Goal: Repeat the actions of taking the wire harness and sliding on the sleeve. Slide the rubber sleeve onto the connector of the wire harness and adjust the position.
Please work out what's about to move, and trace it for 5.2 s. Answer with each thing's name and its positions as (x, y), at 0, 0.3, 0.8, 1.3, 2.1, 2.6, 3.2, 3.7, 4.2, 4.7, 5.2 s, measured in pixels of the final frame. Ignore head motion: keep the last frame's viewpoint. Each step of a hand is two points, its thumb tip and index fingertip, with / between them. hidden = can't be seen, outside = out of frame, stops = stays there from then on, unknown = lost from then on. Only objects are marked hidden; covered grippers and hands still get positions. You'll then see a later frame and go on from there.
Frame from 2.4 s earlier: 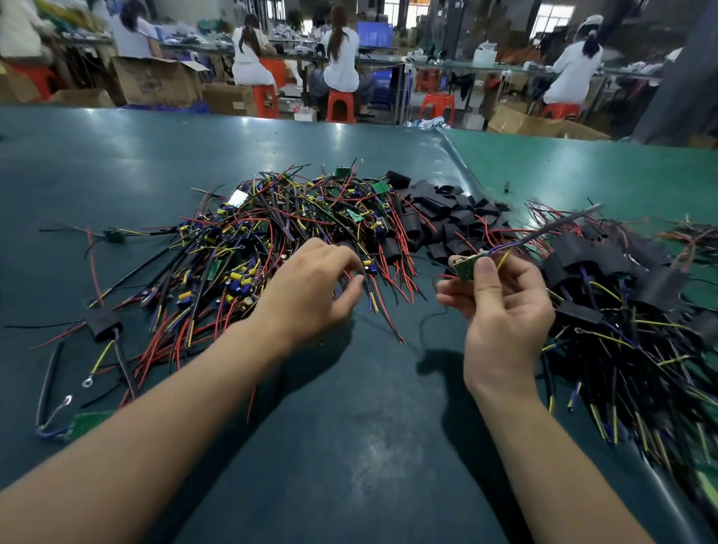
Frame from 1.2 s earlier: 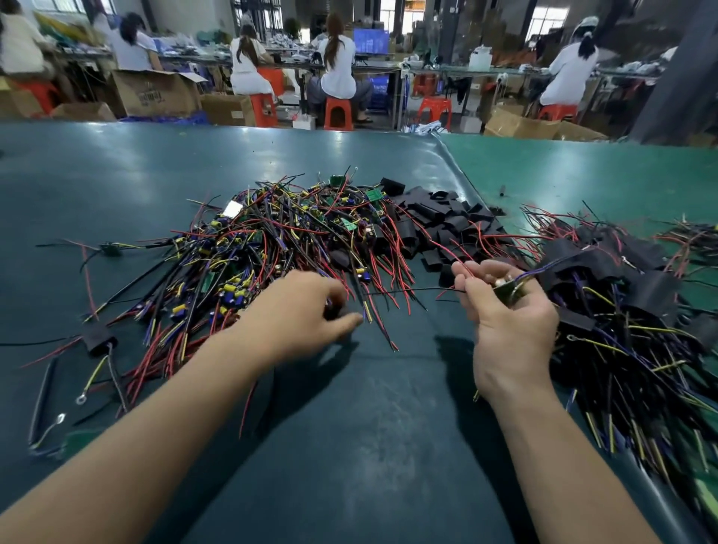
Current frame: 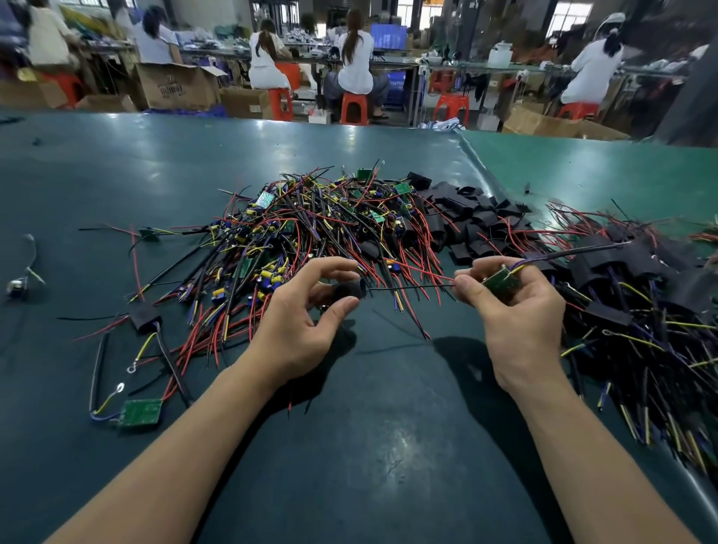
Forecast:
wire harness with green circuit board: (501, 283) (499, 282) (476, 287) (475, 289) (412, 296) (398, 301) (391, 309) (421, 282) (544, 270) (525, 271) (525, 271)
black rubber sleeve: (348, 292) (350, 291) (338, 282) (342, 285) (375, 307) (374, 302) (376, 311) (407, 283) (526, 265) (520, 267) (520, 267)
left hand: (352, 298)/(356, 265) (355, 300)/(356, 265) (351, 290)/(336, 246) (355, 296)/(345, 250) (380, 319)/(388, 265) (378, 312)/(384, 271) (388, 320)/(395, 280) (374, 291)/(355, 250) (357, 282)/(350, 261) (350, 287)/(344, 272) (343, 307)/(324, 302)
right hand: (457, 278)/(475, 265) (457, 275)/(474, 265) (430, 288)/(447, 277) (429, 292)/(446, 283) (422, 299)/(419, 287) (408, 318)/(412, 305) (396, 321)/(394, 311) (435, 289)/(434, 280) (579, 268)/(563, 271) (506, 279)/(490, 277) (464, 278)/(450, 276)

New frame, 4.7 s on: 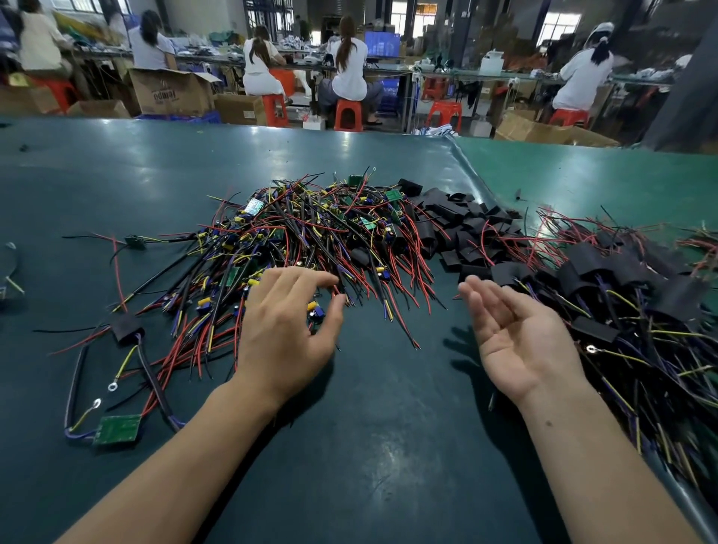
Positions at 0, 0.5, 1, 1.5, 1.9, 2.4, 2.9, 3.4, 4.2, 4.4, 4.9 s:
wire harness with green circuit board: (315, 312) (317, 314) (389, 347) (476, 274) (524, 289) (503, 295) (498, 298) (487, 301) (490, 305) stops
black rubber sleeve: (360, 257) (360, 257) (360, 257) (360, 257) (360, 257) (372, 275) (387, 297) (354, 337) (355, 318) (346, 307) (369, 316)
left hand: (336, 296)/(330, 281) (330, 316)/(311, 311) (389, 352)/(381, 333) (341, 303)/(340, 309) (408, 312)/(401, 309) (365, 262)/(360, 247) (380, 304)/(375, 300) (350, 347)/(378, 321) (359, 326)/(362, 295) (353, 316)/(344, 279) (351, 315)/(353, 291)
right hand: (494, 287)/(478, 285) (452, 286)/(438, 284) (380, 323)/(367, 333) (475, 275)/(477, 257) (509, 284)/(531, 282) (496, 288)/(505, 283) (491, 287)/(500, 278) (464, 299)/(471, 282) (453, 297)/(462, 288) stops

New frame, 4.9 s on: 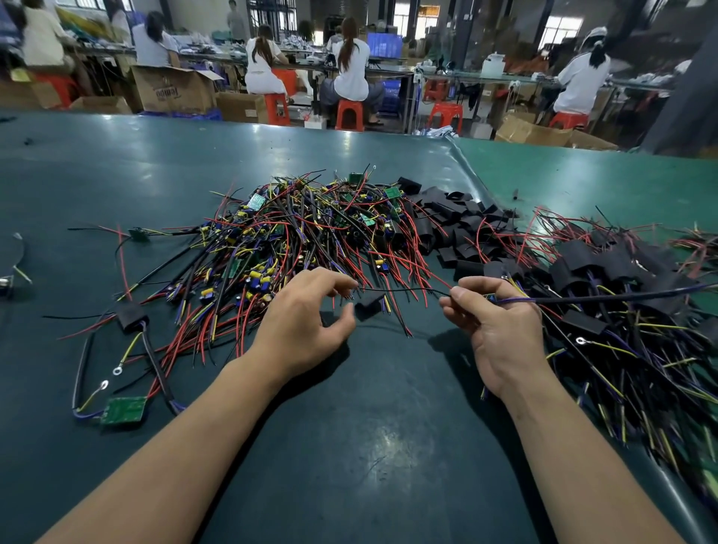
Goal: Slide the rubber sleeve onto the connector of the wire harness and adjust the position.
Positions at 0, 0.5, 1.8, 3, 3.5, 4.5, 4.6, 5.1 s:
wire harness with green circuit board: (489, 298) (501, 297) (496, 299) (475, 311) (474, 312) (471, 321) (469, 324) (439, 322)
black rubber sleeve: (368, 307) (356, 319) (361, 300) (350, 286) (342, 279) (356, 292) (359, 309) (359, 325)
left hand: (351, 306)/(354, 284) (366, 322)/(369, 311) (366, 311)/(366, 279) (355, 298)/(349, 266) (348, 290)/(338, 260) (357, 302)/(355, 270) (361, 310)/(363, 287) (371, 330)/(380, 312)
right hand: (451, 290)/(461, 285) (466, 283)/(478, 276) (466, 286)/(476, 281) (441, 304)/(451, 295) (443, 306)/(453, 299) (445, 317)/(456, 307) (441, 317)/(451, 307) (425, 311)/(431, 302)

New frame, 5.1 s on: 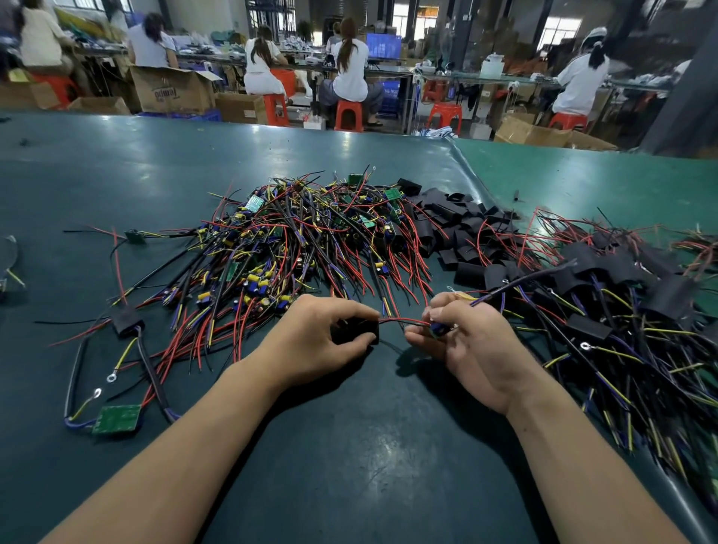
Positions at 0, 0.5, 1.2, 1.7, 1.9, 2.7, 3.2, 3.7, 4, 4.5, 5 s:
wire harness with green circuit board: (440, 326) (429, 314) (398, 308) (395, 308) (393, 309) (393, 308) (393, 307) (394, 305) (393, 307) (394, 309) (548, 283)
black rubber sleeve: (358, 330) (354, 333) (372, 318) (375, 317) (376, 315) (379, 311) (379, 310) (381, 308) (379, 309) (381, 311) (540, 276)
left hand: (370, 334)/(379, 316) (376, 341)/(378, 316) (385, 325)/(386, 290) (389, 328)/(389, 291) (379, 327)/(382, 280) (383, 322)/(384, 291) (387, 319)/(387, 291) (383, 317)/(381, 291) (384, 316)/(387, 292) (387, 317)/(392, 291) (375, 295)/(372, 276)
right hand: (426, 315)/(431, 306) (425, 295)/(428, 296) (404, 321)/(405, 300) (393, 321)/(404, 302) (393, 322)/(406, 302) (399, 314)/(400, 307) (409, 295)/(415, 297) (419, 286)/(422, 294) (412, 296)/(413, 300) (401, 294)/(391, 321) (559, 257)/(530, 268)

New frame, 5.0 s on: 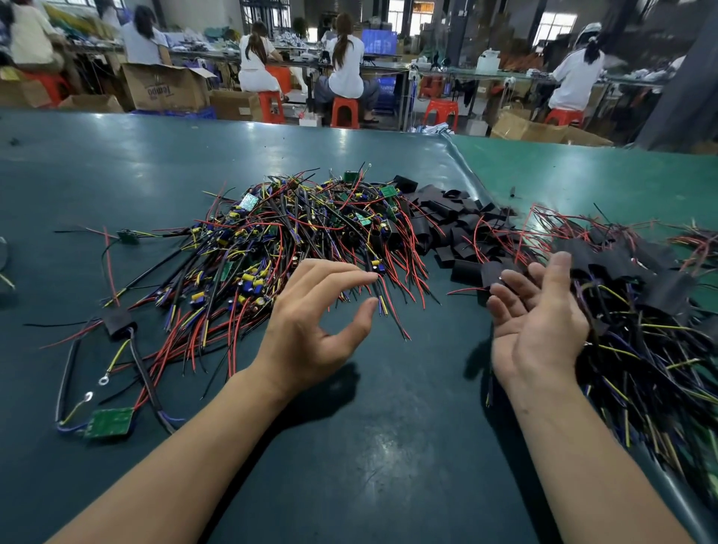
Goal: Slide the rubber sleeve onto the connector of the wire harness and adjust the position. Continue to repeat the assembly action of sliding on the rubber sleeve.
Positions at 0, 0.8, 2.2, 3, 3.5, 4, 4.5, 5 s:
wire harness with green circuit board: hidden (281, 280) (378, 260) (455, 278) (483, 282) (480, 274) (465, 283) (467, 284)
black rubber sleeve: (466, 273) (466, 273) (466, 273) hidden hidden hidden (352, 335) (341, 334)
left hand: (370, 294)/(368, 276) (283, 277)/(279, 266) (357, 289)/(361, 270) (370, 317)/(377, 305) (442, 259)/(449, 242) (442, 294)/(426, 283) (350, 352)/(371, 320) (352, 342)/(357, 315)
right hand: (555, 254)/(527, 266) (474, 277)/(466, 277) (391, 291)/(391, 272) (449, 279)/(454, 262) (460, 286)/(460, 262) (464, 273)/(453, 259) (446, 285)/(437, 263) (443, 291)/(444, 260)

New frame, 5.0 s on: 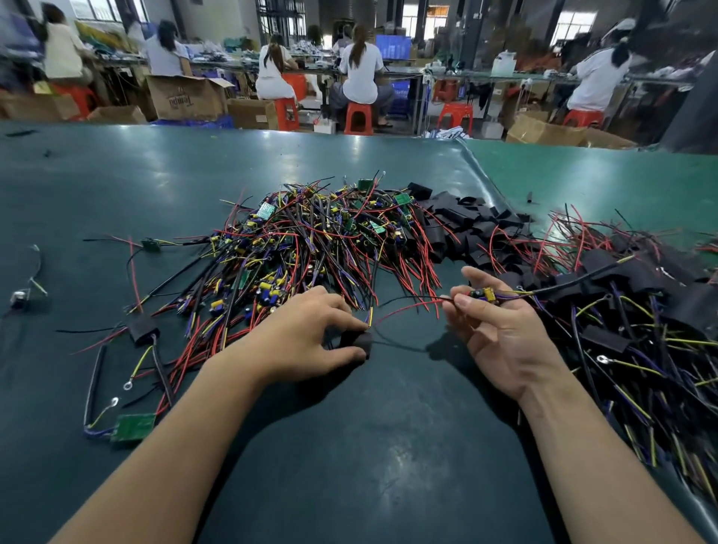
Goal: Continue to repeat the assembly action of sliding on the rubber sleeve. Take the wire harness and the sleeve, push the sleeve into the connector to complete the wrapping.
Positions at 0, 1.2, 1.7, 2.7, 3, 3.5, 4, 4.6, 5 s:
wire harness with green circuit board: (482, 295) (481, 290) (431, 302) (411, 309) (411, 301) (411, 304) (500, 262) (565, 289) (565, 289)
black rubber sleeve: (356, 343) (356, 301) (377, 314) (400, 313) (396, 303) (398, 307) (493, 258) (564, 285) (564, 285)
left hand: (367, 352)/(371, 324) (367, 312)/(362, 285) (385, 325)/(386, 296) (405, 324)/(408, 288) (398, 314)/(397, 279) (402, 320)/(403, 284) (394, 295)/(377, 251) (346, 291)/(337, 274) (345, 295)/(335, 296)
right hand: (458, 301)/(459, 271) (458, 299)/(455, 265) (433, 293)/(415, 281) (420, 309)/(417, 299) (424, 305)/(420, 292) (423, 307)/(418, 304) (485, 264)/(481, 278) (493, 286)/(485, 285) (444, 296)/(436, 302)

